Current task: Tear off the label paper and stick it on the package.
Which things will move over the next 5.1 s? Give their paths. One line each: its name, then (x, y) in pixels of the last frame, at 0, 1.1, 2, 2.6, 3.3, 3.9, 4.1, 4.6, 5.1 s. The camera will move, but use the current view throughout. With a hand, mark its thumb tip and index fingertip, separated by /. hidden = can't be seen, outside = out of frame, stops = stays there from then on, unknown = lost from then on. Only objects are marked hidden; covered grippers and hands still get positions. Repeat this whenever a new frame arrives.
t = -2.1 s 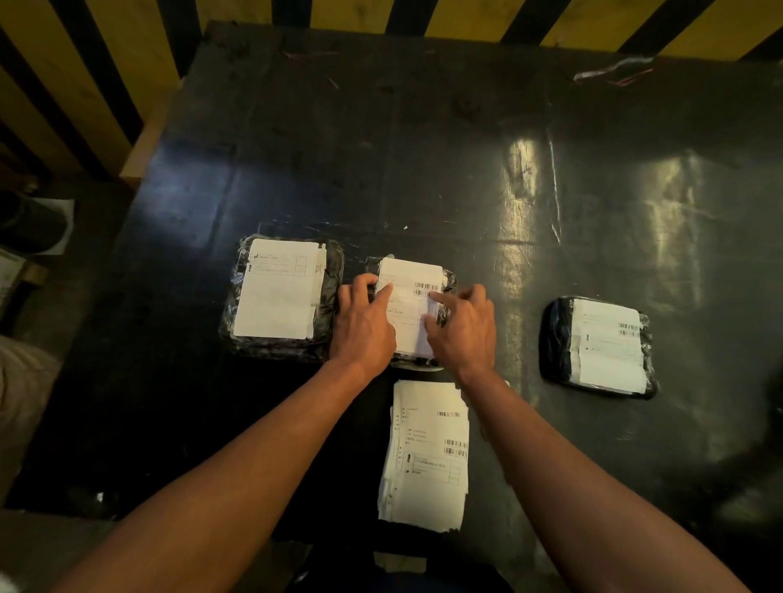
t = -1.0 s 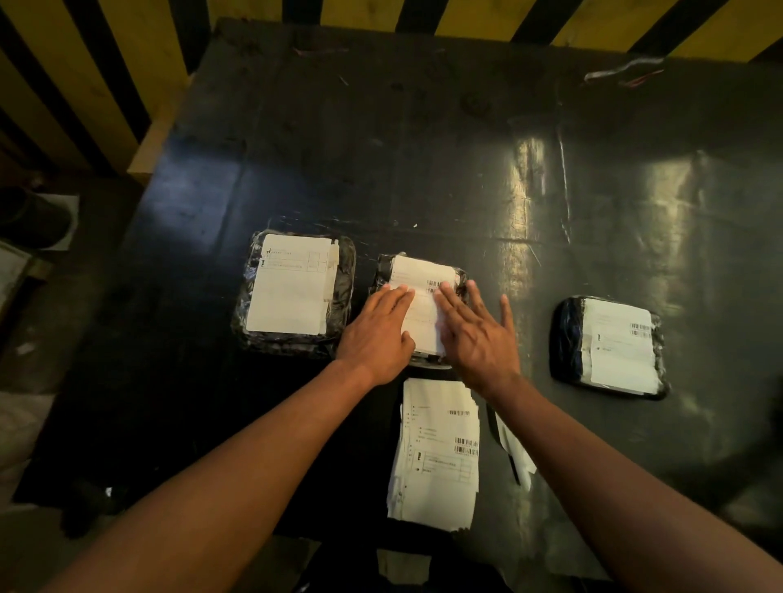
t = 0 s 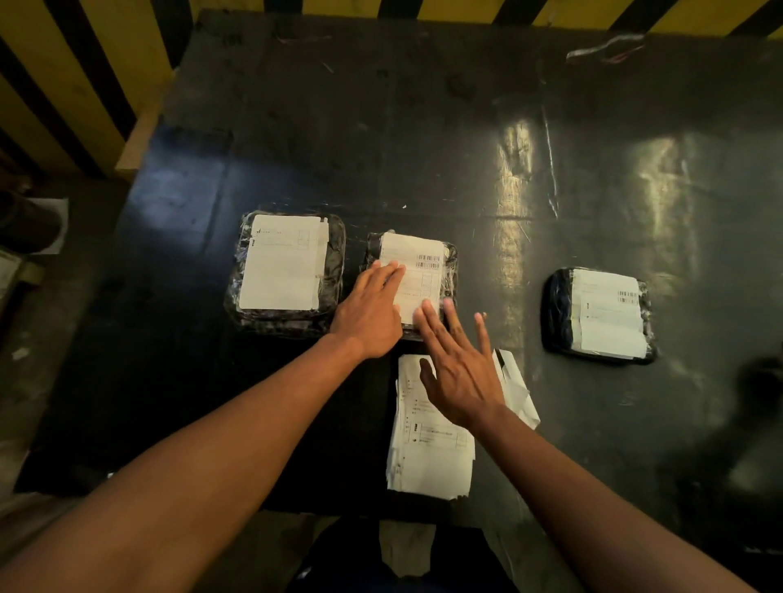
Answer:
black wrapped package with white label: (411, 284) (411, 284) (411, 284) (411, 284) (411, 285) (418, 269) (426, 253) (556, 280) (634, 309)
left hand: (395, 305)/(398, 261) (385, 381)/(371, 323) (401, 299)/(380, 256) (414, 262)/(395, 227) (399, 307)/(381, 262) (414, 272)/(384, 242) (425, 252)/(391, 222) (546, 314)/(518, 259) (626, 347)/(604, 289)
right hand: (423, 361)/(424, 311) (425, 333)/(424, 294) (422, 340)/(424, 294) (422, 344)/(425, 291) (435, 310)/(449, 279) (438, 274)/(453, 250) (449, 256)/(461, 232) (576, 303)/(594, 264) (652, 338)/(668, 300)

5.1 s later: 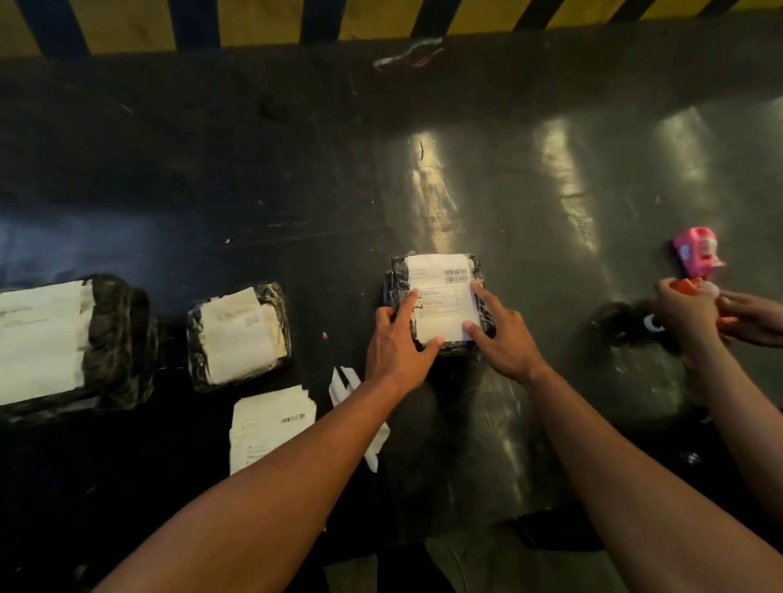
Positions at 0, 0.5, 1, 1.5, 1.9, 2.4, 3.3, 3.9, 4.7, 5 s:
white barcode shipping label: (284, 489) (284, 489) (283, 485) (309, 464) (290, 451) (158, 466) (135, 471) (199, 479) (188, 445) (170, 433)
left hand: (439, 339)/(411, 288) (270, 441)/(261, 405) (248, 495)/(242, 449) (249, 492)/(247, 442) (225, 465)/(211, 416) (136, 479)/(127, 435) (117, 482)/(106, 442) (152, 469)/(141, 417) (122, 437)/(107, 419) (110, 436)/(135, 413)
right hand: (462, 325)/(473, 284) (354, 427)/(354, 391) (293, 464)/(304, 450) (319, 452)/(323, 440) (301, 439)/(302, 420) (230, 428)/(214, 416) (202, 407)/(194, 387) (164, 433)/(159, 417) (198, 412)/(176, 419) (169, 424)/(160, 409)

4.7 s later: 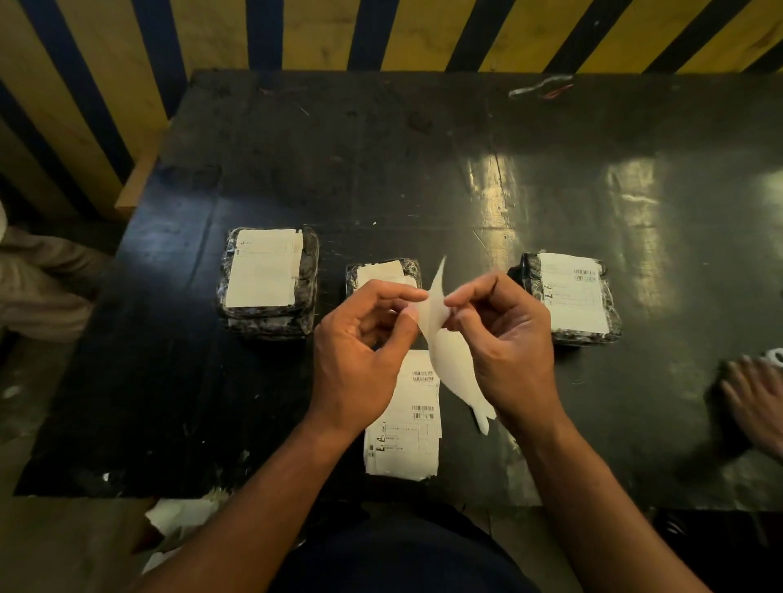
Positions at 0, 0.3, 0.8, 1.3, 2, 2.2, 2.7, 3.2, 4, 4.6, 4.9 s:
white barcode shipping label: (440, 330) (426, 320) (398, 288) (390, 314) (358, 357) (375, 365) (399, 355) (407, 361) (410, 350) (402, 345) (401, 332)
white label backing paper: hidden hidden (448, 305) (460, 320) (503, 357) (498, 368) (523, 375) stops
left hand: (413, 310)/(417, 292) (404, 308)/(420, 296) (409, 314)/(386, 288) (371, 326)/(352, 293) (348, 354)/(334, 312) (367, 359)/(355, 316) (396, 356)/(378, 309) (383, 343)/(366, 312) (382, 353)/(381, 331) (373, 347)/(371, 320) (372, 340)/(372, 312)
right hand: (453, 307)/(447, 305) (438, 309)/(435, 298) (449, 299)/(455, 274) (469, 319)/(495, 283) (506, 374)/(511, 347) (489, 391)/(489, 372) (415, 364)/(411, 345) (419, 350)/(426, 328) (434, 346)/(433, 325) (431, 341)/(430, 320) (426, 333)/(426, 306)

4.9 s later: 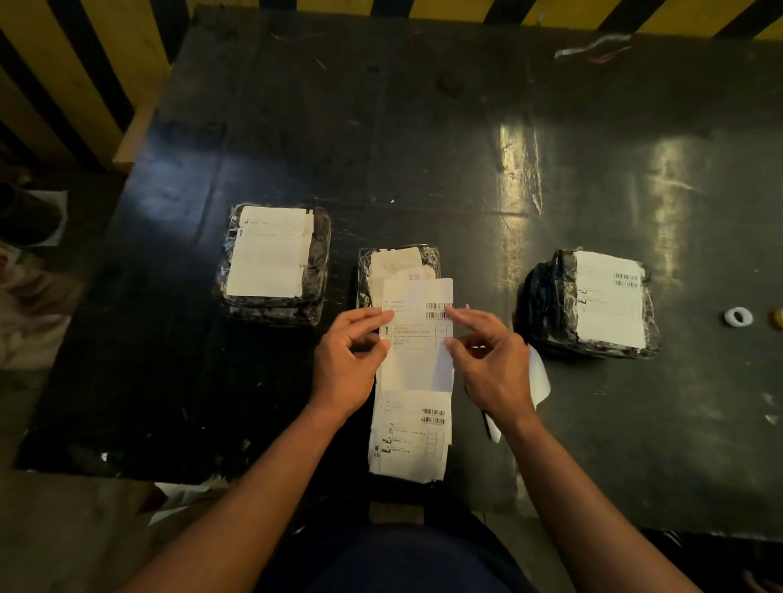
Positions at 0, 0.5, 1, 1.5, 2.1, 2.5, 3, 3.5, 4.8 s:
white barcode shipping label: (417, 335) (407, 294) (403, 286) stops
left hand: (386, 344)/(387, 313) (376, 304)/(379, 275) (373, 293)/(376, 266) (375, 294)/(374, 266) (378, 309)/(385, 279) (381, 302)/(386, 269) (380, 303)/(386, 270) (383, 312)/(385, 278) (383, 309)/(384, 273)
right hand: (445, 341)/(448, 311) (430, 295)/(433, 274) (422, 292)/(425, 272) (418, 291)/(421, 269) (417, 313)/(408, 277) (401, 294)/(400, 248) (415, 295)/(408, 265) (407, 309)/(399, 280) (432, 361)/(433, 319)

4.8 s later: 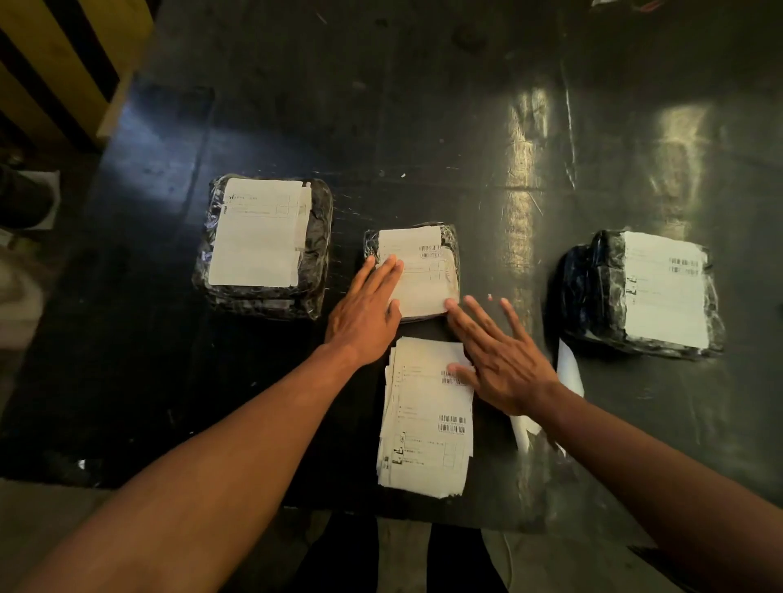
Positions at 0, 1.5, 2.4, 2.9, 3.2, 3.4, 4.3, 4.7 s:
black wrapped package with torn old labels: (412, 273) (412, 273) (412, 273) (412, 273) (412, 273) (411, 272) (655, 258) (696, 284)
white barcode shipping label: (416, 273) (416, 273) (416, 273) (416, 273) (416, 273) (412, 271) (672, 257) (711, 284)
left hand: (394, 299)/(395, 257) (410, 325)/(403, 275) (403, 253)/(386, 217) (395, 299)/(388, 256) (396, 299)/(386, 256) (399, 297)/(384, 249) (639, 290)/(633, 220) (662, 320)/(660, 252)
right hand: (451, 360)/(451, 311) (430, 338)/(432, 284) (426, 339)/(430, 284) (411, 281)/(408, 245) (419, 262)/(433, 220) (430, 288)/(441, 248) (687, 287)/(712, 238) (716, 312)/(746, 266)

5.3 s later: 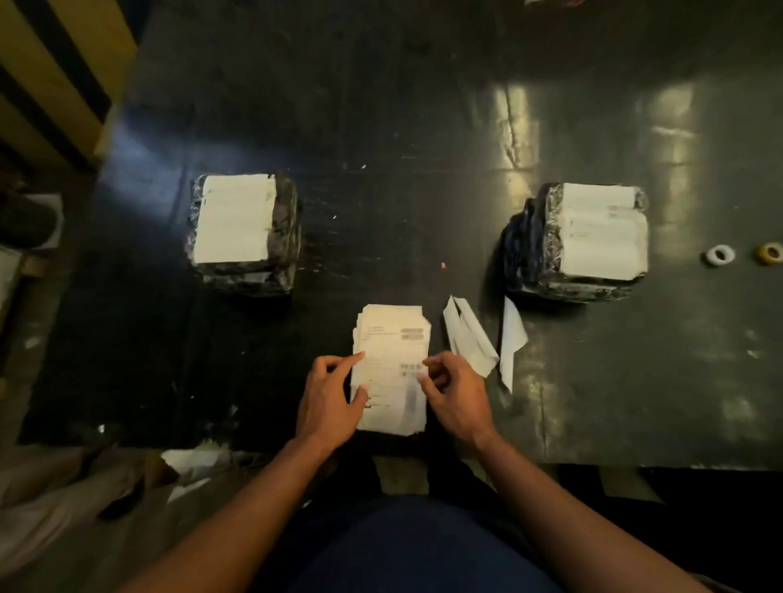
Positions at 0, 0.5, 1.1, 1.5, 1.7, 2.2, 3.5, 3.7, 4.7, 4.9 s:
white barcode shipping label: (391, 391) (404, 390) (429, 374) (409, 341) (391, 331) (354, 272) (386, 290) (409, 297) (414, 278) (404, 266)
left hand: (364, 385)/(357, 349) (372, 375)/(367, 341) (379, 387)/(371, 339) (390, 327)/(381, 280) (382, 306)/(384, 272) (321, 239)/(316, 200) (360, 235)/(344, 198) (406, 278)/(408, 233) (382, 278)/(376, 254) (352, 270)/(349, 248)
right hand: (417, 375)/(423, 367) (418, 362)/(434, 352) (453, 344)/(468, 330) (438, 311)/(455, 292) (425, 297)/(428, 281) (429, 289)/(419, 275) (427, 288)/(427, 270) (425, 281)/(429, 263) (411, 278)/(410, 261) (433, 282)/(432, 264)

